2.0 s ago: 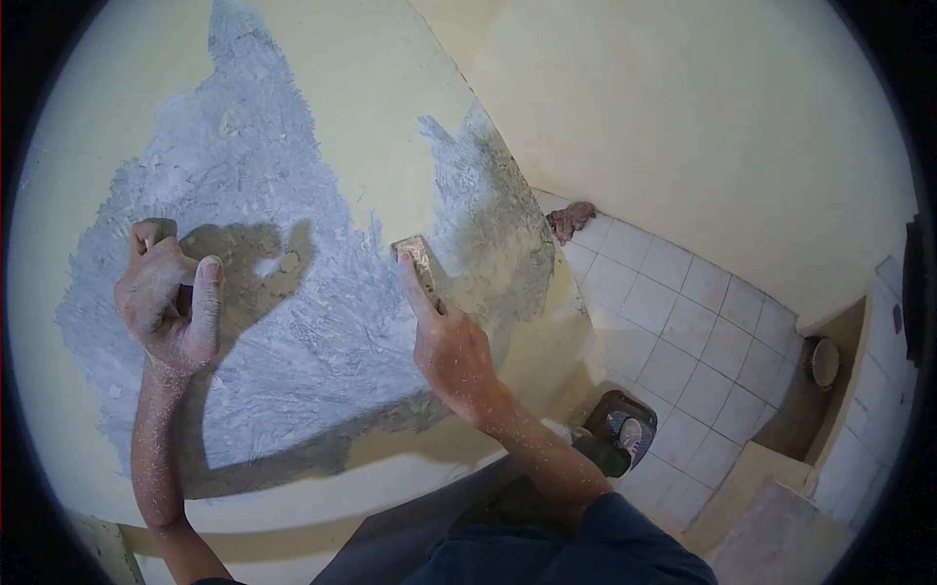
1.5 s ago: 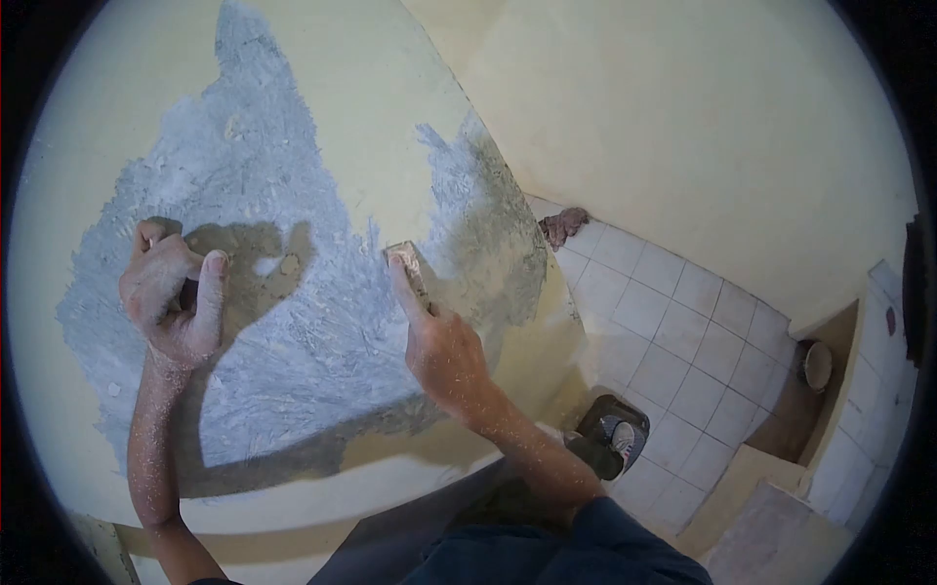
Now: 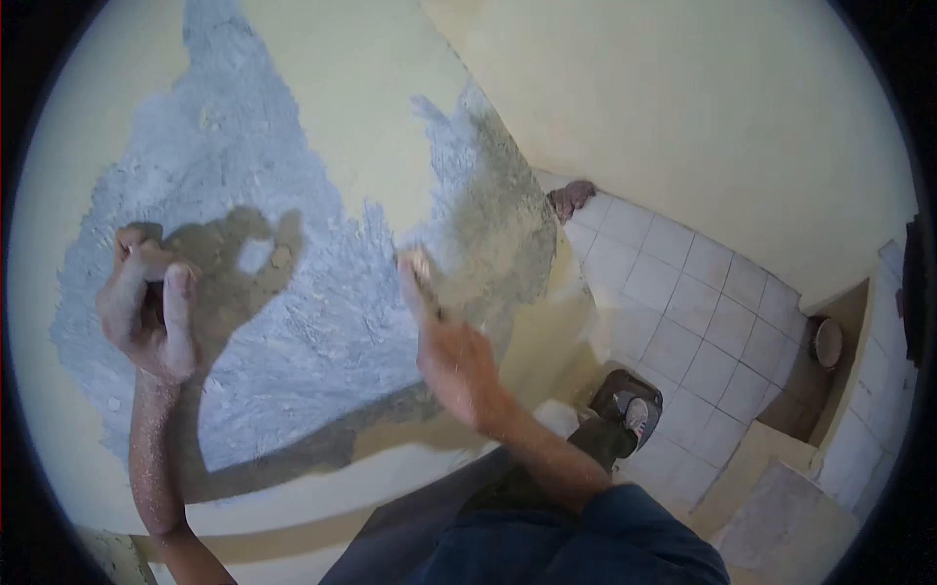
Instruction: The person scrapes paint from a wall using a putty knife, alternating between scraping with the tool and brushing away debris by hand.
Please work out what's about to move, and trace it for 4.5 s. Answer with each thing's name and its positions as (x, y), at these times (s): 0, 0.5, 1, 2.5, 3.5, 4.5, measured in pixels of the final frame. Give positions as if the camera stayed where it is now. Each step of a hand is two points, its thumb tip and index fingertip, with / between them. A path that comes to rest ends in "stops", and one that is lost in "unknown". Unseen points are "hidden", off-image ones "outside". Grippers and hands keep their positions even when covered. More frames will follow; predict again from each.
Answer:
metal putty knife: (422, 282) (430, 261) (425, 239) (419, 250) (394, 258) (380, 268)
left hand: (178, 251)/(176, 277) (183, 281)/(174, 273) (165, 278)/(169, 278) (183, 271)/(171, 310) (184, 275)/(173, 314) (180, 283)/(164, 316)
right hand: (435, 331)/(411, 264) (439, 318)/(427, 247) (435, 291)/(422, 219) (432, 309)/(406, 235) (403, 306)/(381, 231) (392, 305)/(371, 221)

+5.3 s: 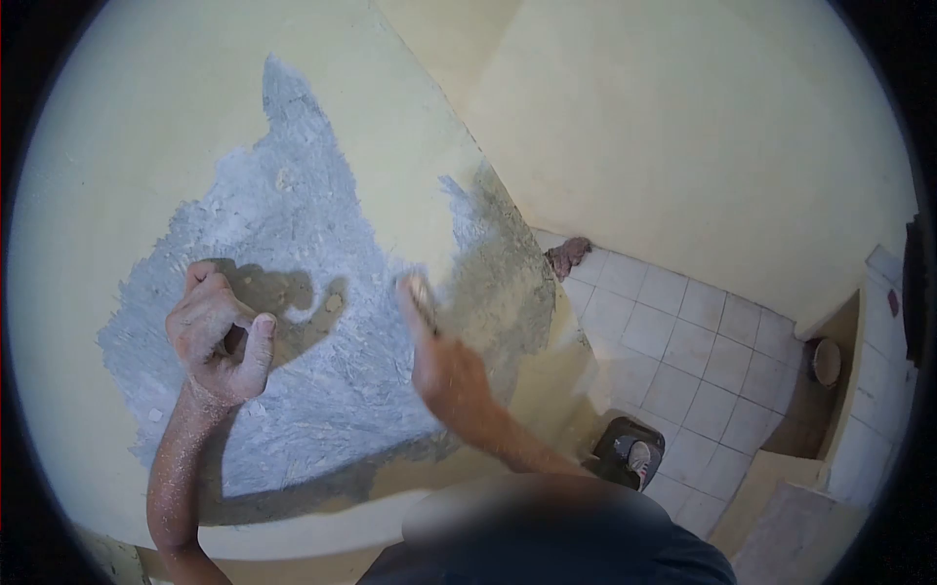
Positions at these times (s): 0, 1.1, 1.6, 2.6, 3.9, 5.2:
metal putty knife: (422, 304) (416, 299) (413, 292) (414, 251) (400, 229) (408, 222)
right hand: (421, 345)/(413, 284) (420, 328)/(409, 258) (426, 325)/(407, 256) (426, 312)/(399, 245) (410, 282)/(388, 216) (421, 275)/(397, 212)

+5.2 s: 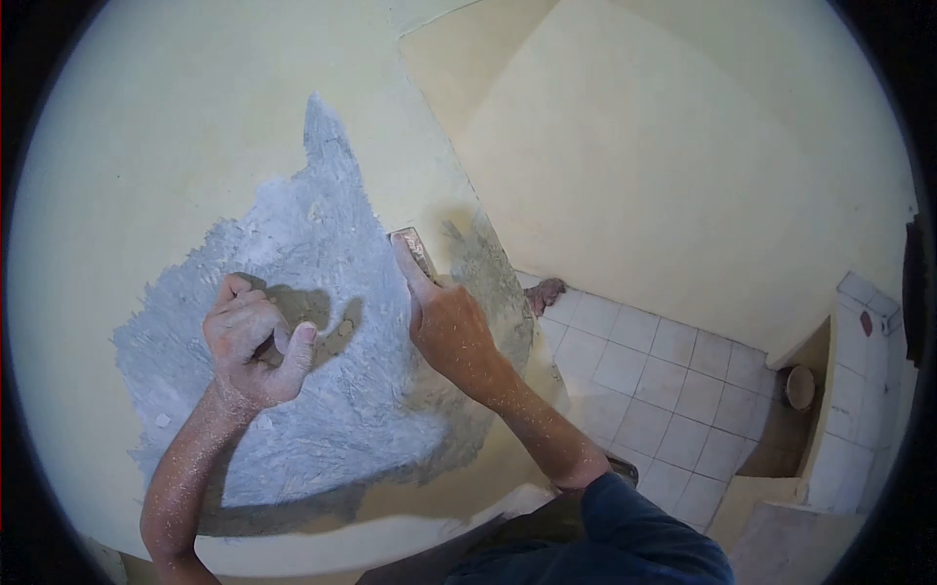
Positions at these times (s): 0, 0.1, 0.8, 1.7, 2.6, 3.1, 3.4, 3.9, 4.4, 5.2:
metal putty knife: (417, 260) (417, 293) (416, 247) (415, 237) (399, 213) (399, 186) (387, 165) (381, 155) (383, 178) (352, 110)
right hand: (426, 307)/(409, 251) (424, 323)/(408, 267) (423, 288)/(408, 231) (426, 274)/(404, 217) (417, 251)/(381, 188) (413, 241)/(384, 176) (401, 211)/(375, 149) (395, 208)/(368, 141) (387, 206)/(366, 142) (387, 155)/(338, 99)

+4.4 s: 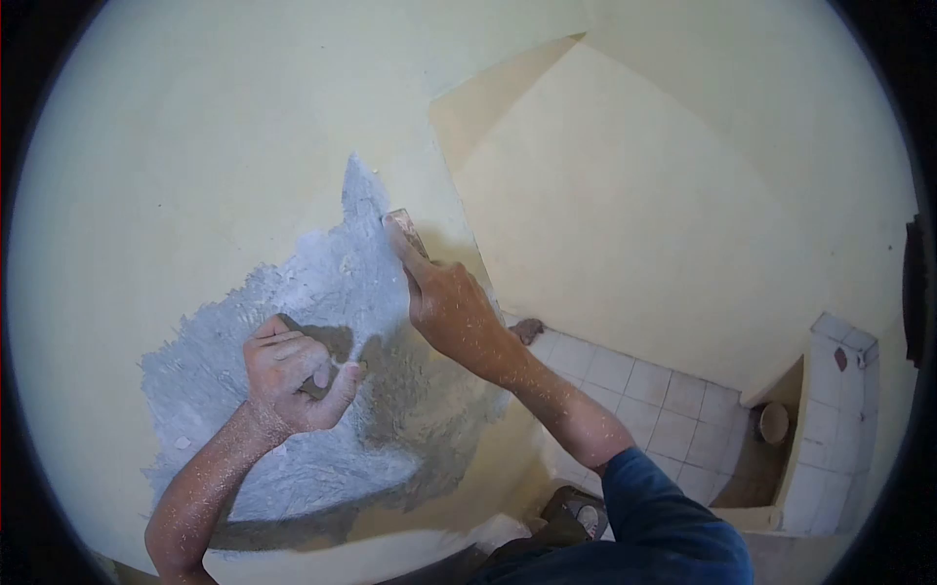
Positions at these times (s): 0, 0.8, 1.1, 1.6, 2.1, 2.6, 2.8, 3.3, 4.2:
metal putty knife: (410, 240) (392, 178) (387, 175) (545, 170) (658, 410) (635, 447) (629, 450) (649, 445) (437, 394)
left hand: (342, 360)/(309, 387) (345, 360)/(313, 388) (353, 361)/(316, 388) (325, 224)/(313, 157) (416, 243)/(432, 180) (455, 306)/(473, 248) (394, 306)/(395, 236) (439, 373)/(441, 319) (444, 392)/(441, 418)
right hand: (412, 266)/(397, 205) (418, 222)/(381, 167) (395, 208)/(381, 164) (532, 184)/(539, 135) (649, 411)/(654, 388) (627, 453)/(632, 426) (621, 459)/(624, 432) (643, 453)/(644, 428) (461, 424)/(458, 406)

